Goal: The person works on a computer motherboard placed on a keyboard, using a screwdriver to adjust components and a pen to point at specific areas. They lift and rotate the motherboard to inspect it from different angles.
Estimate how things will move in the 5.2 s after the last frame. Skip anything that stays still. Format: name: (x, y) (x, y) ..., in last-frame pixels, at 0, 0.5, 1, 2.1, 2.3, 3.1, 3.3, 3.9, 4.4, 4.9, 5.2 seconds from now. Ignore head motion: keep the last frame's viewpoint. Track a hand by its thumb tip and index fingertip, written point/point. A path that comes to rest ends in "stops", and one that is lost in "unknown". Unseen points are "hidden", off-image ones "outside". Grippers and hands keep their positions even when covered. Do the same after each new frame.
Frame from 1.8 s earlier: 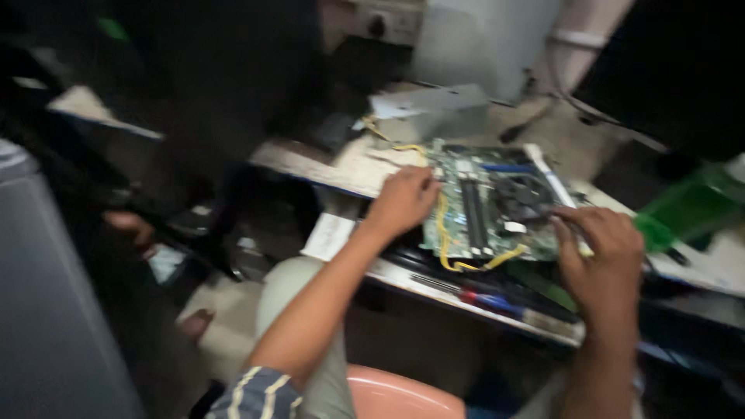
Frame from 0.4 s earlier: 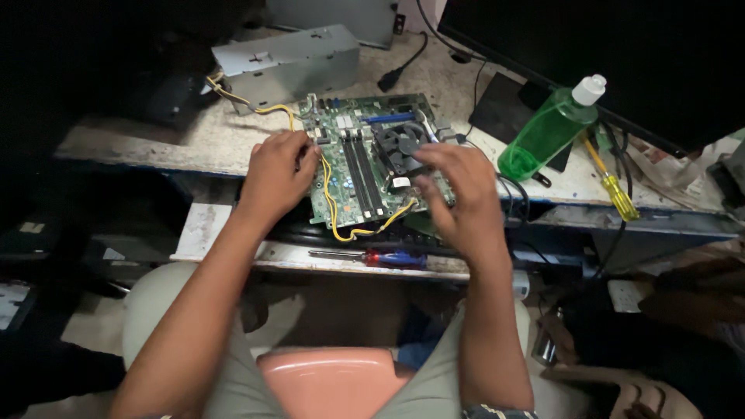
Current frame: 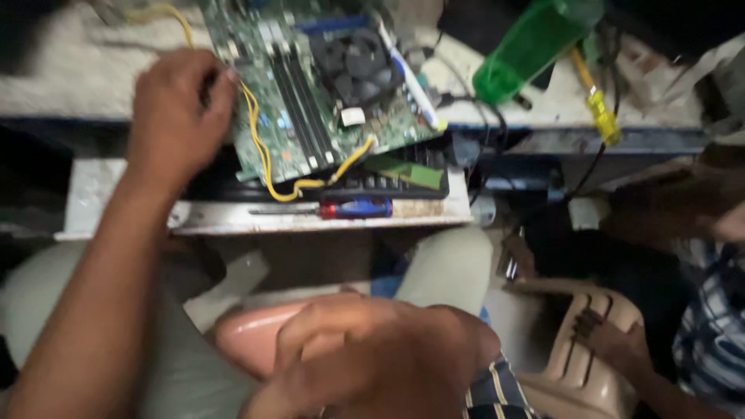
green motherboard with grey port panel: hidden outside outside outside outside outside outside outside (207, 23) (203, 26) (200, 37)
left hand: (230, 76)/(219, 84) (223, 111)/(209, 80) (65, 109)/(17, 80) (171, 127)/(140, 81) (170, 146)/(113, 97) (166, 95)/(130, 42) (166, 94)/(133, 42) (162, 105)/(142, 68) (160, 107)/(148, 81) (19, 144)/(96, 83) (143, 137)/(146, 110)
right hand: (351, 355)/(350, 294) (343, 361)/(344, 234) (26, 198)/outside (11, 158)/outside (44, 151)/outside outside outside (319, 73)/(315, 45) (309, 110)/(308, 82) (303, 112)/(300, 83) (299, 119)/(299, 84)

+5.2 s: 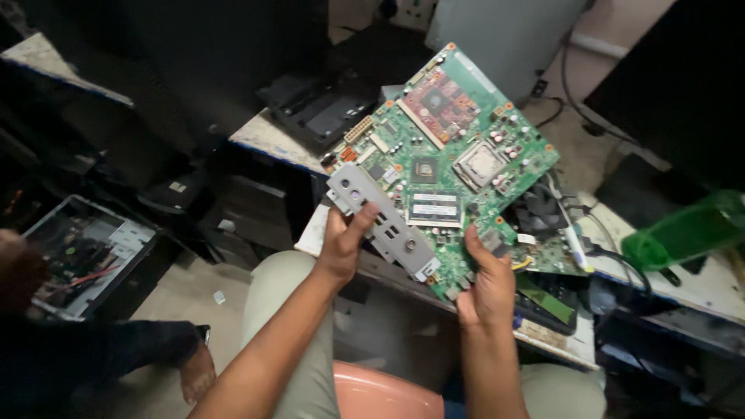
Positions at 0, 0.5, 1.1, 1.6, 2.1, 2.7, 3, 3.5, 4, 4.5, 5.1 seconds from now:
green motherboard with grey port panel: (436, 169) (414, 175) (460, 179) (419, 162) (424, 169) (426, 170) (421, 171) (410, 175) (420, 174) (416, 178) (438, 166)
left hand: (374, 208)/(373, 193) (321, 196)/(348, 200) (228, 316)/(244, 320) (288, 355)/(283, 354) (207, 328)/(245, 323) (155, 342)/(195, 324) (170, 334)/(214, 328) (186, 336)/(223, 335) (201, 340)/(230, 341) (213, 338)/(238, 341) (213, 348)/(235, 345)
right hand: (471, 230)/(475, 209) (461, 255)/(454, 232) (516, 246)/(496, 234) (480, 246)/(478, 230) (470, 248)/(470, 229) (469, 243)/(465, 215) (463, 247)/(466, 214) (463, 255)/(471, 227) (475, 253)/(481, 218) (477, 257)/(476, 246) (498, 251)/(496, 252)

